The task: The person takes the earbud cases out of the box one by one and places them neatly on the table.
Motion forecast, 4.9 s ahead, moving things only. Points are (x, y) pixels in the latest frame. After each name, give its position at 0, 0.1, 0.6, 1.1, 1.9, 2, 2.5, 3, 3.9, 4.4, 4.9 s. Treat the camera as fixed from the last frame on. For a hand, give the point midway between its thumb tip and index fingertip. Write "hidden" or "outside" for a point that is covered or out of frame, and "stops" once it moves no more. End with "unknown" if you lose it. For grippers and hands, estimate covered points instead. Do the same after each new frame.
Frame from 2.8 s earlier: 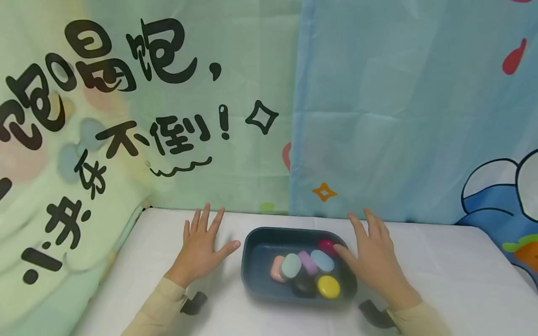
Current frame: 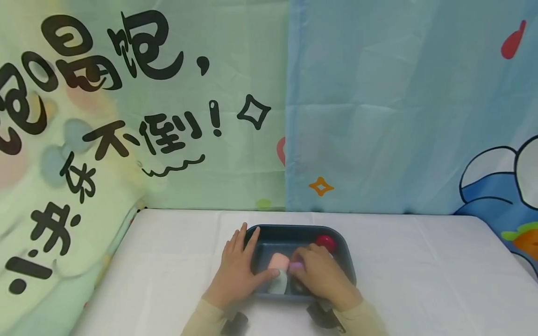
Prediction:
purple earbud case: (297, 267) (296, 268) (296, 268) (307, 254) (332, 239) (337, 236) (355, 234) (366, 228) (365, 238) stops
right hand: (307, 259) (307, 260) (308, 259) (318, 247) (341, 232) (344, 230) (362, 227) (371, 221) (371, 230) stops

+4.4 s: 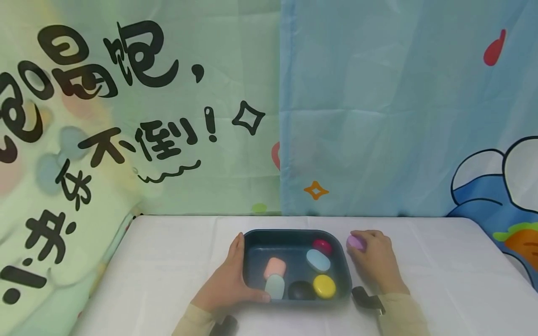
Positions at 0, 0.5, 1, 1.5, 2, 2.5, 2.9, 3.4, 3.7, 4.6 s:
right hand: (363, 234) (365, 232) (362, 228) (351, 230) (329, 242) (315, 259) (298, 268) (288, 276) stops

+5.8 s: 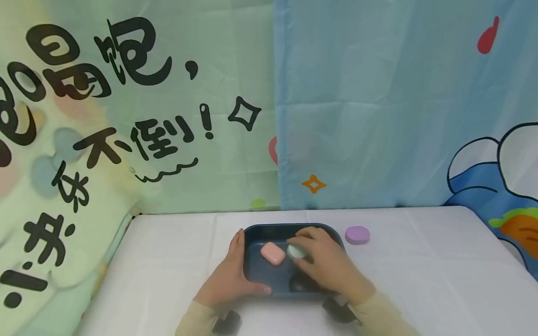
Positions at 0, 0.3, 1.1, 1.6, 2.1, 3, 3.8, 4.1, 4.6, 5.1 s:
mint green earbud case: (297, 251) (307, 246) (334, 235) (353, 230) (371, 230) (379, 231) stops
right hand: (307, 245) (316, 240) (343, 230) (361, 224) (377, 224) (384, 225) (386, 225) (377, 224) (361, 226) (343, 232)

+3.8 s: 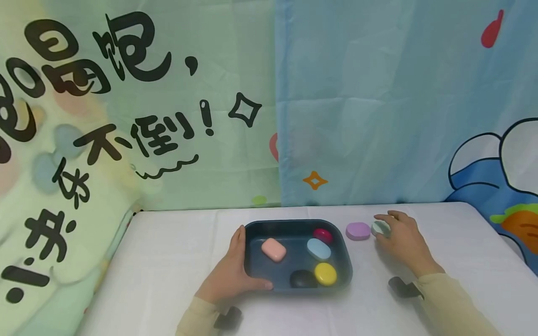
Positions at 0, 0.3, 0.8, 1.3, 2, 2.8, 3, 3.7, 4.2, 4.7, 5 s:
light blue earbud case: (319, 248) (319, 248) (319, 248) (319, 248) (319, 248) (312, 246) (311, 247) (308, 251) (308, 252) (309, 248) (313, 242)
right hand: (386, 222) (378, 220) (361, 223) (343, 228) (326, 234) (326, 241) (326, 247) (322, 246) (320, 247) (321, 241) (325, 236)

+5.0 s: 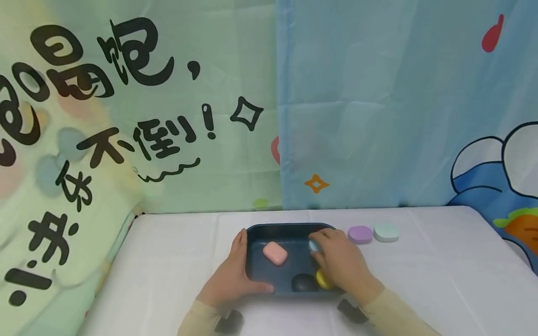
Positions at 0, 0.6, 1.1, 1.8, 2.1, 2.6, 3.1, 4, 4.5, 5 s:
light blue earbud case: (314, 245) (329, 237) (347, 233) (373, 229) (383, 231) (397, 231) (406, 230) (407, 227) (412, 230) (412, 230)
right hand: (326, 239) (339, 232) (355, 228) (381, 225) (389, 225) (403, 227) (413, 224) (413, 223) (411, 221) (392, 218)

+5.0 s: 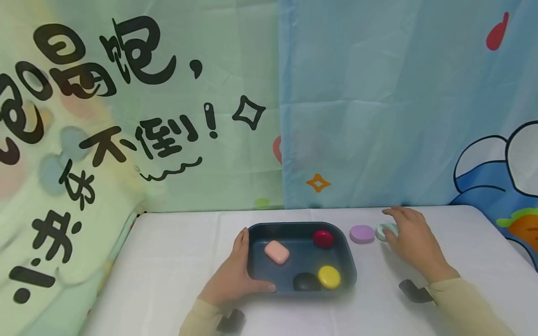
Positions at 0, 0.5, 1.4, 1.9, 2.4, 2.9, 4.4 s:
right hand: (394, 218) (367, 222) (321, 240) (301, 246) (288, 244) (286, 247) (302, 251)

